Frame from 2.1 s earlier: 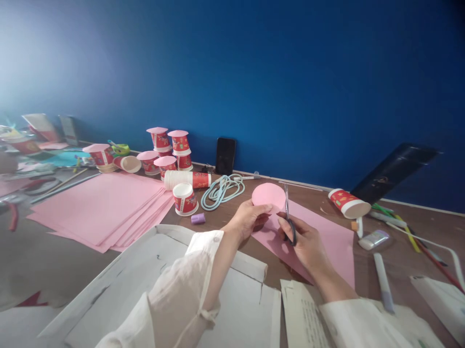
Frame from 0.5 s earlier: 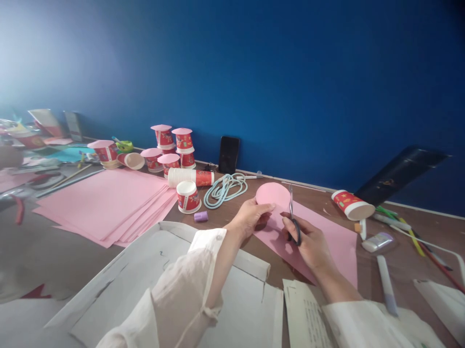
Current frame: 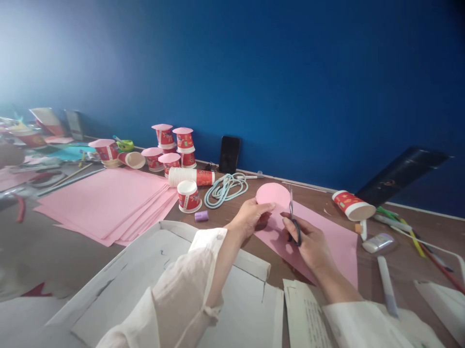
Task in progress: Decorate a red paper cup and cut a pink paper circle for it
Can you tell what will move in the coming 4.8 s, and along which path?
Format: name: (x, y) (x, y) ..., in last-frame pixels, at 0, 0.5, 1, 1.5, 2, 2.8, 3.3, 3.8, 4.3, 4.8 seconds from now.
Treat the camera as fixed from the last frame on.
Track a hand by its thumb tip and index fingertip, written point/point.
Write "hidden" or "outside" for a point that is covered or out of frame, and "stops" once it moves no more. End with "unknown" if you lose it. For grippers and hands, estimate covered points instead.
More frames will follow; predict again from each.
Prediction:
pink paper circle: (273, 197) (273, 198) (273, 197) (272, 197) (271, 196) (268, 194) (266, 194) stops
black-handled scissors: (293, 218) (292, 219) (292, 219) (292, 218) (291, 218) (288, 220) (287, 220) stops
left hand: (278, 204)/(271, 204) (279, 205)/(271, 204) (279, 205)/(272, 204) (278, 204)/(271, 204) (277, 202)/(270, 202) (272, 197)/(266, 200) stops

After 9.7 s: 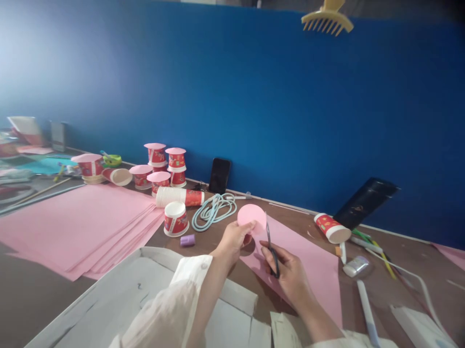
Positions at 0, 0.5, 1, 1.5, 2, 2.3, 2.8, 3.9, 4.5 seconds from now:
black-handled scissors: (270, 248) (272, 247) (273, 247) (273, 244) (273, 246) (273, 246) (272, 245) (280, 243) (284, 239)
right hand: (264, 247)/(260, 244) (264, 247)/(261, 242) (265, 247)/(261, 242) (265, 246)/(261, 242) (265, 246)/(262, 243) (264, 247)/(261, 243) (264, 246)/(261, 242) (268, 245)/(274, 233) (272, 245)/(282, 233)

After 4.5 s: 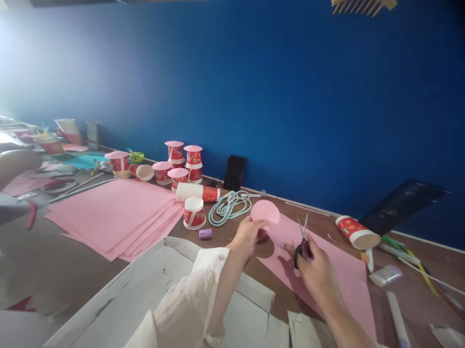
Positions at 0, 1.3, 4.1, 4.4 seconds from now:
pink paper circle: (265, 214) (270, 216) (282, 242) hidden
red paper cup with white rim: (194, 213) (194, 213) hidden (280, 258)
right hand: (290, 246)/(301, 235) (312, 248)/(317, 241) (294, 247)/(294, 238) (314, 246)/(313, 239)

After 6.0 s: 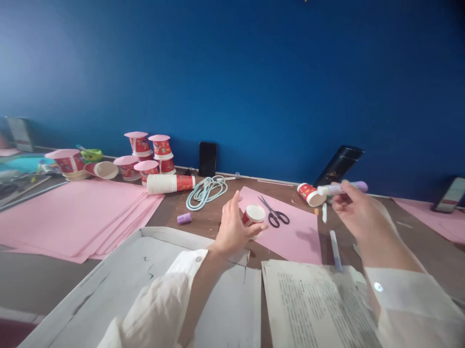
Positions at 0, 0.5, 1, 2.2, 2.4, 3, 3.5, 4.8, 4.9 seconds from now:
purple and white glue stick: (342, 189) (286, 212) (285, 215) (291, 201) (288, 202) (289, 202) (289, 200) (285, 200) (283, 203)
left hand: (263, 223)/(239, 191) (265, 230)/(255, 211) (266, 228)/(254, 217) (264, 233)/(252, 203) (269, 240)/(250, 203) (269, 234)/(251, 204) (265, 231)/(251, 204) (267, 232)/(252, 202) (270, 235)/(251, 202)
right hand: (341, 179)/(337, 190) (280, 215)/(280, 206) (277, 217)/(278, 209) (286, 200)/(286, 193) (283, 202)/(285, 193) (285, 202)/(287, 191) (285, 199)/(289, 189) (286, 197)/(279, 195) (285, 197)/(277, 197)

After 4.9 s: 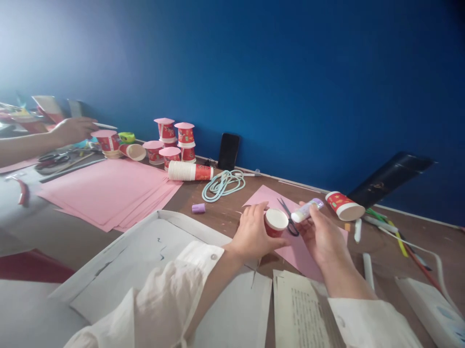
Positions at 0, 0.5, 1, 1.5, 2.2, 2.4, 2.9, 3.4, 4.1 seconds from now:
purple and white glue stick: (307, 210) (307, 205) (316, 203) (303, 203) (299, 200) (306, 200) (299, 203) (308, 204) (303, 204)
left hand: (288, 242)/(270, 203) (283, 234)/(272, 213) (281, 234)/(275, 212) (283, 234)/(273, 214) (287, 239)/(271, 222) (286, 238)/(272, 219) (286, 236)/(269, 218) (282, 241)/(272, 211) (280, 238)/(270, 209)
right hand: (312, 203)/(300, 202) (310, 202)/(301, 195) (315, 200)/(311, 193) (302, 202)/(299, 197) (298, 201)/(298, 189) (303, 200)/(301, 192) (295, 201)/(294, 198) (306, 202)/(307, 194) (301, 201)/(299, 198)

